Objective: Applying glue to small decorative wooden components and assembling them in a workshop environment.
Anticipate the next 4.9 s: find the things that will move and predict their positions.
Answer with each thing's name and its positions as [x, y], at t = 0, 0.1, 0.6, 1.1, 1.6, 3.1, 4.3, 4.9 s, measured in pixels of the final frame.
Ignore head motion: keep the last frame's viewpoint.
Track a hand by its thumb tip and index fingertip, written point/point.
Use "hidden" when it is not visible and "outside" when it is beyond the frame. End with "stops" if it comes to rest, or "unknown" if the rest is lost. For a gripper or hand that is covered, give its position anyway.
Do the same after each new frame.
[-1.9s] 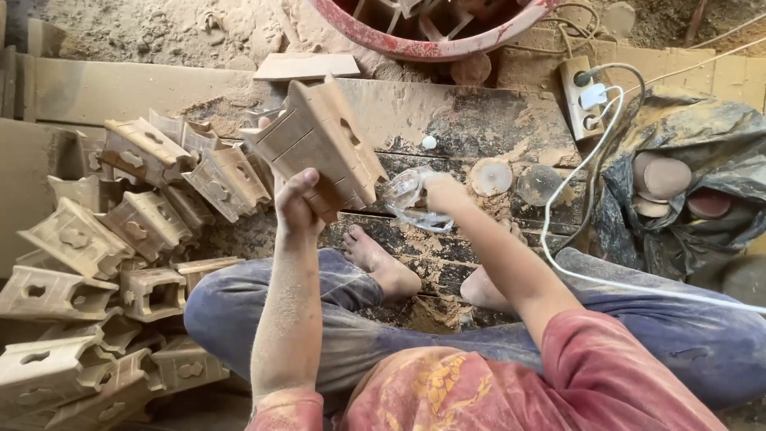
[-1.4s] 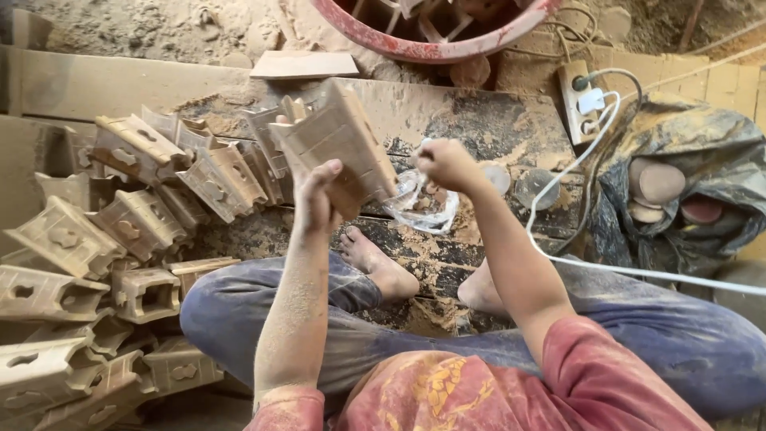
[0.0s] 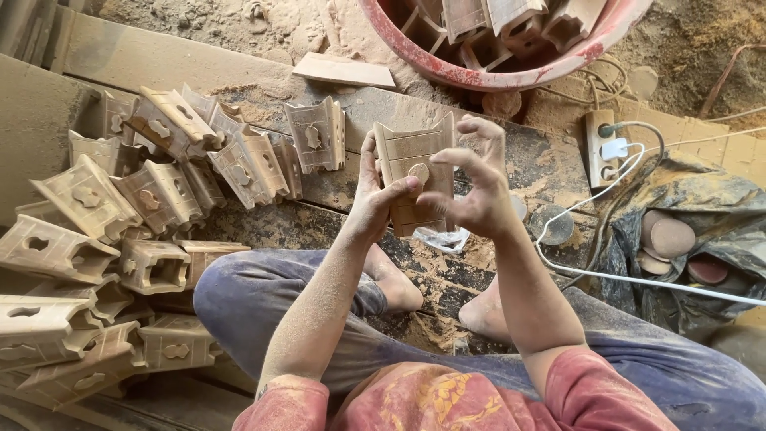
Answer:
hollow carved wooden holder: [416, 171] [416, 169] [409, 168] [408, 165] [399, 168] [381, 154] [388, 160] [390, 160]
small white glue bottle: [456, 164] [456, 164] [456, 164] [456, 164] [456, 164] [446, 134] [434, 149] [437, 149]
small flat wooden ornament: [418, 176] [418, 173] [410, 176] [411, 176] [398, 175] [383, 159] [393, 164] [396, 166]
left hand: [417, 178]/[377, 126] [415, 180]/[373, 124] [408, 180]/[366, 120] [405, 180]/[362, 118] [400, 177]/[368, 119] [381, 162]/[344, 144] [391, 163]/[346, 138] [393, 165]/[351, 142]
right hand: [418, 196]/[437, 164] [413, 193]/[428, 168] [415, 190]/[418, 162] [417, 191]/[417, 162] [499, 126]/[501, 105] [447, 142]/[457, 123] [435, 143]/[458, 125] [435, 146]/[464, 125]

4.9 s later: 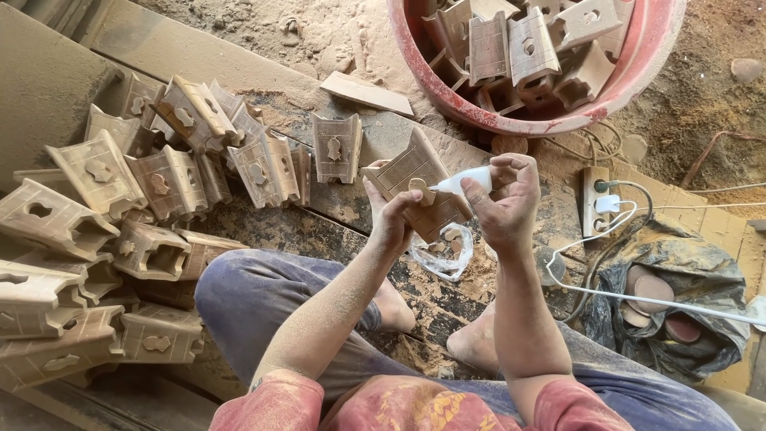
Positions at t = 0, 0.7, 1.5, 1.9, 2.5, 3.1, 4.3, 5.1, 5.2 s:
hollow carved wooden holder: [416, 186] [418, 187] [419, 184] [419, 186] [423, 173] [416, 172] [419, 171] [182, 132] [174, 136]
small white glue bottle: [467, 182] [467, 184] [476, 184] [477, 182] [472, 171] [459, 180] [453, 184] [501, 142] [498, 144]
small flat wooden ornament: [421, 192] [421, 192] [418, 192] [419, 194] [430, 174] [432, 165] [434, 164] [187, 128] [180, 134]
left hand: [420, 190]/[381, 163] [419, 191]/[386, 164] [420, 200]/[404, 183] [422, 196]/[399, 171] [391, 168]/[379, 161] [402, 164]/[380, 163] [405, 164]/[382, 165] [141, 113]/[129, 109] [137, 118]/[114, 118]
right hand: [467, 179]/[495, 164] [470, 179]/[500, 162] [479, 182]/[520, 161] [487, 178]/[521, 159] [483, 175]/[496, 160] [451, 181]/[467, 172] [445, 183]/[461, 177] [497, 154]/[509, 141] [488, 157]/[503, 141]

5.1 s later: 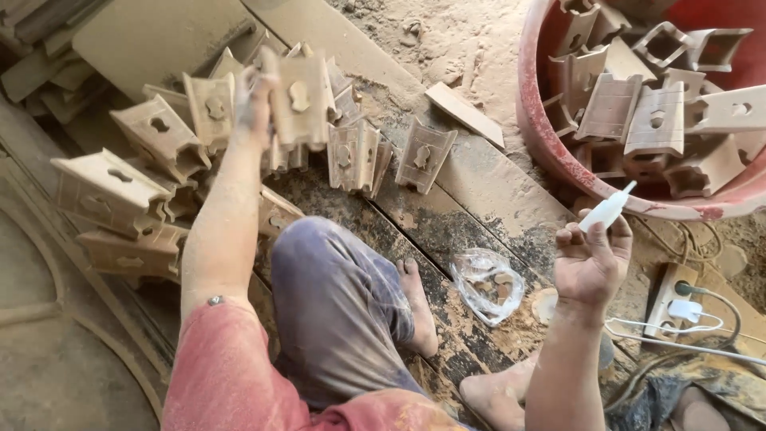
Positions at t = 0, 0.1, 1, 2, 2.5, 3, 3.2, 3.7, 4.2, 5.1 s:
hollow carved wooden holder: [296, 98] [286, 97] [278, 55] stops
hollow carved wooden holder: [657, 120] [657, 120] [657, 120] [657, 120] [657, 120] [671, 115] [667, 113] [602, 181] [598, 218] [582, 221]
small white glue bottle: [606, 211] [601, 212] [512, 214] [504, 221] [504, 221] [504, 221] [504, 221] [504, 221] hidden hidden
small flat wooden ornament: [299, 96] [289, 96] [272, 53] stops
small flat wooden ornament: hidden hidden hidden hidden hidden hidden hidden [709, 258] [661, 252] [570, 240]
left hand: [279, 74]/[265, 66] [269, 76]/[248, 69] [247, 46]/[243, 25] [364, 67]/[347, 27] [582, 151]/[601, 115] [651, 146]/[679, 102] [660, 112]/[674, 90] [571, 177]/[584, 155] [571, 225]/[538, 175] [553, 265]/[555, 237]
right hand: [597, 222]/[614, 212] [586, 220]/[606, 210] [502, 216]/[512, 210] [536, 261]/[530, 251] [516, 288]/[509, 282] [525, 290]/[523, 298] [528, 291]/[519, 288] [711, 259]/[704, 249] [547, 286]/[543, 270] [569, 245]/[600, 235]

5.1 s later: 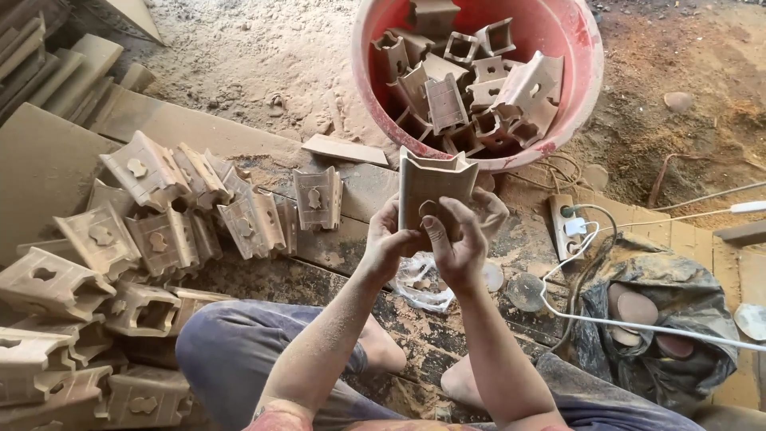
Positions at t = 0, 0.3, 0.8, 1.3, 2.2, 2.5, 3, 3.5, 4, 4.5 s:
hollow carved wooden holder: [433, 194] [417, 190] [409, 202] [398, 201] [392, 206] [395, 205] [397, 207] [395, 206] [387, 209] [376, 195]
small flat wooden ornament: [429, 212] [416, 214] [411, 224] [408, 212] [397, 225] [402, 222] [405, 219] [402, 217] [395, 217] [384, 205]
left hand: [426, 237]/[420, 215] [420, 203]/[407, 208] [416, 213]/[378, 164] [405, 212]/[363, 166] [398, 219]/[363, 168] [398, 218]/[364, 171] [408, 223]/[369, 169] [405, 218]/[369, 172] [395, 212]/[361, 173] [382, 197]/[354, 171]
right hand: [430, 216]/[445, 198] [416, 231]/[424, 205] [405, 238]/[417, 214] [411, 226]/[421, 218] [402, 239]/[404, 231] [399, 239]/[412, 224] [400, 232]/[411, 227] [404, 231]/[414, 225] [417, 231]/[421, 218] [436, 242]/[430, 213]

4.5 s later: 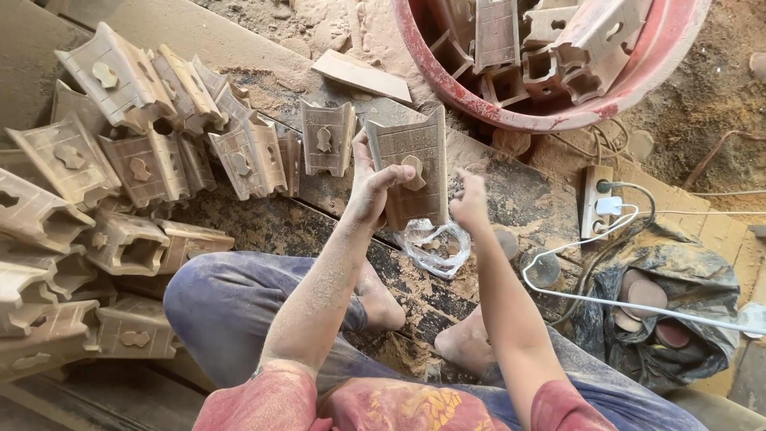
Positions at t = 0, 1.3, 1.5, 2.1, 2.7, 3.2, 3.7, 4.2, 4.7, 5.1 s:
hollow carved wooden holder: [409, 168] [421, 174] [422, 181] [429, 188] [430, 194] [432, 195] [433, 191] stops
small white glue bottle: hidden [494, 178] [487, 195] [485, 205] [486, 212] [488, 214] [487, 214] [488, 217] [485, 219] [494, 215]
small flat wooden ornament: [413, 172] [420, 179] [420, 186] [431, 195] stops
left hand: [413, 165]/[379, 122] [415, 184]/[389, 154] [422, 195]/[393, 167] [429, 197]/[398, 163] [431, 203]/[400, 169] [432, 199]/[403, 162] [430, 192]/[407, 156] [442, 204]/[424, 172] [440, 206]/[426, 182] [438, 203]/[432, 180]
right hand: [455, 204]/[454, 170] [500, 186]/[501, 172] [497, 198]/[494, 186] [482, 201]/[482, 197] [477, 208]/[480, 202] [478, 208]/[479, 206] [480, 209]/[483, 205] [482, 210]/[487, 208] [470, 213]/[477, 209] [496, 208]/[496, 206]

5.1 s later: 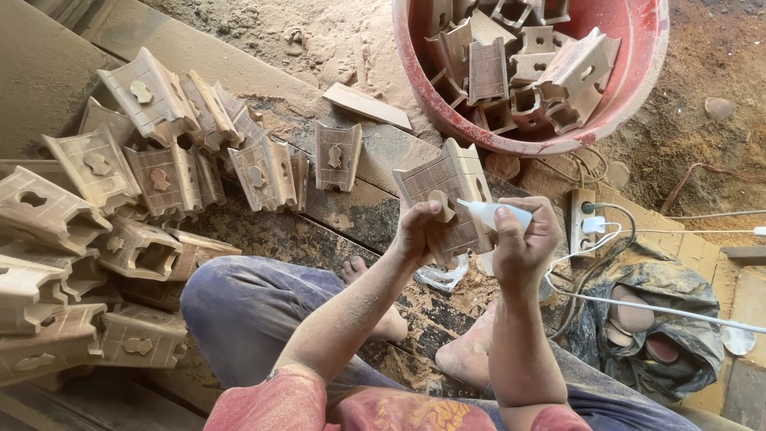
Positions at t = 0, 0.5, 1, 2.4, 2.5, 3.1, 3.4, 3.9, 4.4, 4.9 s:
hollow carved wooden holder: [444, 200] [444, 202] [447, 198] [465, 190] [464, 189] [198, 140] [239, 246] [268, 256] [266, 249] [266, 249]
small white glue bottle: [498, 215] [505, 217] [524, 213] [542, 188] [541, 188] [514, 165] [481, 164] [448, 190] [438, 208] [447, 200]
small flat wooden ornament: [440, 206] [438, 206] [443, 202] [478, 182] [477, 182] [197, 137] [238, 247] [268, 255] [263, 250] [263, 250]
left hand: [446, 209]/[439, 191] [439, 207]/[439, 194] [444, 203]/[437, 185] [460, 192]/[422, 169] [459, 190]/[421, 168] [173, 142]/[173, 121] [213, 251]/[204, 238] [256, 259]/[241, 255] [252, 258]/[235, 262] [242, 250]/[228, 243]
right hand: [501, 209]/[499, 208] [519, 209]/[514, 210] [538, 214]/[528, 208] [552, 183]/[545, 196] [553, 183]/[546, 197] [517, 168]/[519, 156] [477, 164]/[489, 154] [443, 192]/[452, 187] [436, 213]/[440, 208] [507, 140]/[509, 136]

